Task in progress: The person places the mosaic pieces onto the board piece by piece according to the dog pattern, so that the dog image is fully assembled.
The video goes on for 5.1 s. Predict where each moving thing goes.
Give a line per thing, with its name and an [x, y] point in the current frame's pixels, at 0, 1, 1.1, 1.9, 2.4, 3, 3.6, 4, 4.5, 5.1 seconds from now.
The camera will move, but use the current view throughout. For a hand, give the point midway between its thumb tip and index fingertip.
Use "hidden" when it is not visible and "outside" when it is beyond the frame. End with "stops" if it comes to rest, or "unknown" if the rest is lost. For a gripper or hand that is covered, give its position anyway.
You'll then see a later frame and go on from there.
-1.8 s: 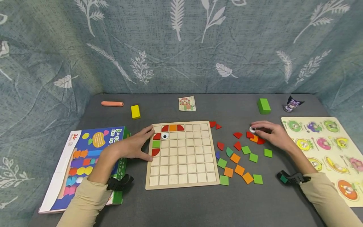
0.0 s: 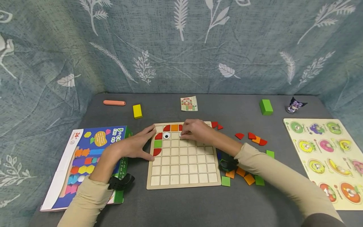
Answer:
small red triangle tile: [220, 127] [220, 127] [220, 127] [220, 127] [220, 127] [221, 128] [195, 134] [176, 137] stops
right hand: [174, 137] [177, 138] [177, 138] [219, 128] [213, 131] [214, 132] [189, 136] [169, 139] [168, 140] [195, 137]

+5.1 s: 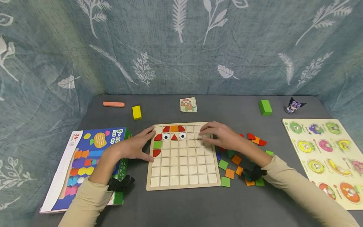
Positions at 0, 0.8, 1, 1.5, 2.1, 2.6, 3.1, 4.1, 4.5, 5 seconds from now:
red quarter-circle tile: [239, 148] [239, 148] [239, 148] [239, 147] [223, 143] [187, 144] [185, 144] [182, 143] stops
right hand: [194, 138] [234, 149] [233, 150] [232, 152] [214, 143] [179, 146] [175, 147] [213, 144] [216, 149] [214, 152]

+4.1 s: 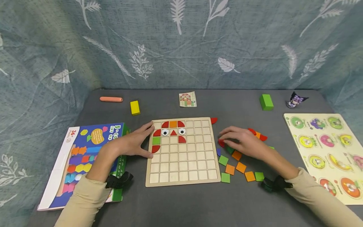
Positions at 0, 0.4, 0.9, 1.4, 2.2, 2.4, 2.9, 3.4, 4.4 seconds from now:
red quarter-circle tile: [221, 143] [221, 143] [221, 143] [219, 142] [185, 146] [183, 147] stops
right hand: [213, 140] [216, 145] [213, 148] [208, 145] [177, 150] [176, 151] [173, 150] [174, 149] [202, 122]

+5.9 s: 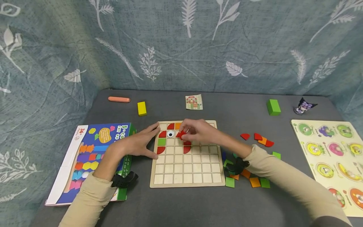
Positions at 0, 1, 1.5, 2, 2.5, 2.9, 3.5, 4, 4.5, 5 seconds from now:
red quarter-circle tile: [181, 134] [171, 142] stops
red quarter-circle tile: [258, 136] [258, 136] [258, 136] [258, 136] [257, 135] [254, 136] [253, 135] [235, 139] [213, 143] [189, 151]
right hand: [175, 134] [165, 143] [194, 141] [253, 143] [246, 143] [247, 142] [243, 139] [218, 144] [203, 144] [181, 152]

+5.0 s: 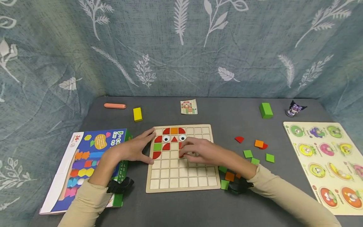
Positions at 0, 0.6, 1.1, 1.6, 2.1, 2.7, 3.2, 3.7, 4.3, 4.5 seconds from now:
red quarter-circle tile: [184, 154] [172, 153] [164, 152] [166, 153] [165, 154] [164, 154] [165, 153] [168, 154] stops
right hand: [177, 156] [162, 157] [160, 156] [157, 156] [157, 155] [160, 156] [160, 155] [168, 156] [227, 161] [229, 164]

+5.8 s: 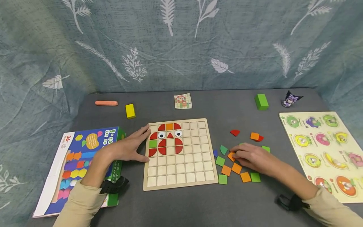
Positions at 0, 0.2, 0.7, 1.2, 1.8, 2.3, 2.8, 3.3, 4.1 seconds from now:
orange square tile: [231, 156] [231, 156] [221, 149] [172, 148] [169, 151] stops
right hand: [225, 158] [224, 158] [212, 153] [166, 151] [164, 153] [181, 153] [213, 165] [211, 164] [208, 162]

